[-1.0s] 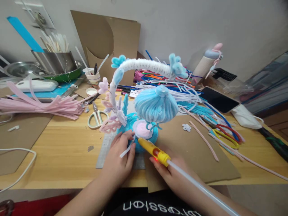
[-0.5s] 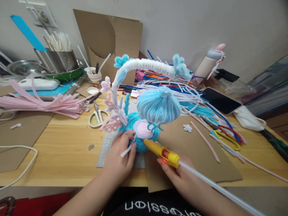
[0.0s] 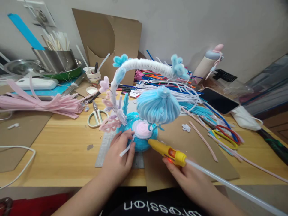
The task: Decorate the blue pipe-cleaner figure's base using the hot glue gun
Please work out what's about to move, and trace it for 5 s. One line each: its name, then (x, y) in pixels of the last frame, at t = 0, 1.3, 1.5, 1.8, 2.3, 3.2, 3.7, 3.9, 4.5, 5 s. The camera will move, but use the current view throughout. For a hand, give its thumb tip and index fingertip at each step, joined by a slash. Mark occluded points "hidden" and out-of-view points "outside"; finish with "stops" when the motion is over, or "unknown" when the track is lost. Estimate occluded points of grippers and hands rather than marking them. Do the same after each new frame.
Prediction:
yellow hot glue gun: (169, 153) (176, 147) hidden hidden hidden (186, 140) stops
short white pipe cleaner: (126, 149) (126, 149) (127, 150) (127, 150) (127, 150) (136, 146) (138, 144) (144, 145) (147, 142) (147, 138)
left hand: (133, 144)/(135, 138) (134, 144)/(135, 138) (134, 144)/(135, 138) (134, 144)/(135, 136) (134, 144)/(135, 137) (122, 148)/(133, 133) (130, 134)/(136, 133) (133, 133)/(135, 135) (137, 135)/(138, 136) (137, 136)/(138, 136)
right hand: (165, 158)/(166, 162) (172, 152)/(169, 151) unknown

